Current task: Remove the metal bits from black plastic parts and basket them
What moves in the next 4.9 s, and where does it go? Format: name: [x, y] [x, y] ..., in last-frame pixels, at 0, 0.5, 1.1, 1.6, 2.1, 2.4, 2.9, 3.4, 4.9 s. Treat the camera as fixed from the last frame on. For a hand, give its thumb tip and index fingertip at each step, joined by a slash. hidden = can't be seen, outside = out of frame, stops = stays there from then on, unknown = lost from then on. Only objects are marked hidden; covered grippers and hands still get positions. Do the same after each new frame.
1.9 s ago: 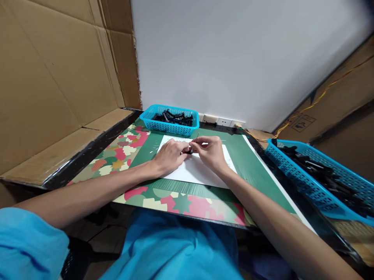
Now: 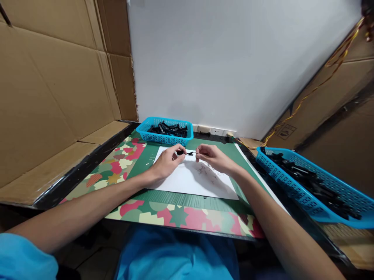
black plastic part: [185, 153] [183, 152] [172, 147] [172, 142] [172, 142] [172, 142] [172, 142] [175, 144] [176, 146]
left hand: [185, 154]/[186, 154] [185, 154]/[189, 154] [177, 148]/[180, 146] [172, 145]/[172, 137] [171, 145]/[171, 138] [170, 145]/[171, 138] [172, 146]/[174, 140] [173, 147]/[175, 142] [176, 149]/[177, 141]
right hand: [196, 155]/[198, 158] [192, 156]/[192, 156] [199, 167]/[200, 168] [196, 161]/[196, 164] [197, 159]/[193, 163] [194, 156]/[191, 159] [181, 159]/[180, 161] [180, 160]/[177, 160] [182, 157]/[186, 158]

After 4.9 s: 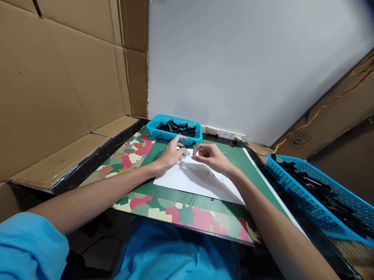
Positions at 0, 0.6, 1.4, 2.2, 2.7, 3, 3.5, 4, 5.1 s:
black plastic part: [186, 145] [191, 150] [192, 155] [193, 160] stops
left hand: [186, 149]/[186, 140] [193, 147]/[195, 152] [196, 158]/[197, 154] [196, 164]/[199, 161] [197, 167]/[199, 161] [197, 165]/[200, 162] [197, 164]/[197, 167] [196, 162]/[197, 165] [196, 164]/[200, 160]
right hand: [192, 156]/[196, 158] [197, 148]/[199, 151] [201, 155]/[205, 158] [202, 159]/[203, 160] [203, 160]/[204, 161] [202, 159]/[203, 161] [202, 159]/[202, 159] [202, 157]/[202, 158] [203, 144]/[200, 152]

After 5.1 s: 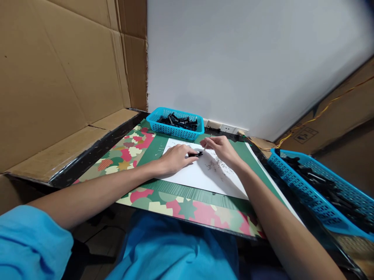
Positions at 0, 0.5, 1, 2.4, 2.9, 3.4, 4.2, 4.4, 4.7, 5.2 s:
black plastic part: [195, 154] [195, 154] [194, 155] [180, 121] [333, 177] hidden hidden hidden hidden hidden
left hand: [197, 158]/[201, 154] [199, 159]/[199, 159] [197, 159]/[197, 160] [191, 120]/[190, 122] [349, 185]/[342, 183] [278, 152]/[281, 155] [174, 124]/[172, 120] [173, 123]/[172, 119] [175, 116]/[170, 113] [175, 119]/[169, 113]
right hand: [205, 138]/[202, 146] [202, 139]/[201, 148] [203, 140]/[201, 150] [209, 142]/[209, 149] [208, 144]/[207, 150] unknown

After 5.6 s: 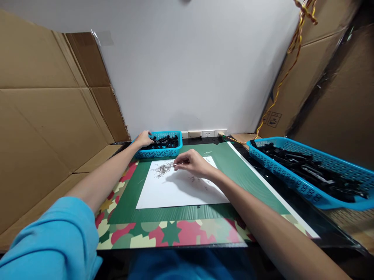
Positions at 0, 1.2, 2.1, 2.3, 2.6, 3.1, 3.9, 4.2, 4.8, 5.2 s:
black plastic part: [152, 139] [167, 164] [166, 169] [167, 172] [170, 172] [170, 171] [169, 171] [171, 170] [173, 174] [173, 175]
left hand: [157, 142]/[153, 136] [173, 165]/[170, 168] [169, 161]/[172, 166] [171, 163]/[172, 170] [172, 165]/[175, 168] [172, 165]/[174, 170] [171, 166]/[170, 172] [173, 172]/[177, 171] [176, 178]/[181, 175] [176, 179]/[180, 176]
right hand: [175, 167]/[175, 169] [171, 168]/[170, 159] [173, 161]/[175, 163] [175, 163]/[177, 165] [176, 164]/[178, 165] [178, 165]/[177, 166] [176, 171]/[176, 168] [180, 171]/[180, 168] [178, 158]/[180, 163] [178, 156]/[182, 160]

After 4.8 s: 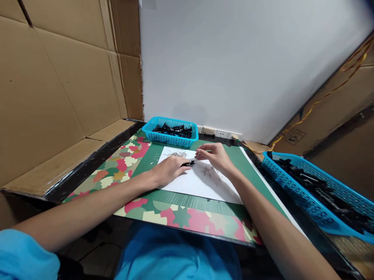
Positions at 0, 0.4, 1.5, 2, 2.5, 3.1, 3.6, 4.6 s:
black plastic part: [188, 163] [188, 164] [186, 164] [186, 162] [185, 155] [189, 155] [192, 167] [186, 169]
left hand: [192, 168]/[195, 166] [191, 168]/[194, 167] [190, 167]/[192, 168] [191, 164]/[193, 161] [187, 157]/[189, 152] [189, 157]/[191, 155] [189, 148]/[196, 164] [183, 144]/[197, 158]
right hand: [197, 149]/[197, 155] [196, 147]/[198, 152] [196, 149]/[201, 153] [201, 146]/[202, 152] [204, 171]/[202, 171] [199, 163]/[200, 164] [196, 161]/[197, 162] [185, 160]/[190, 162]

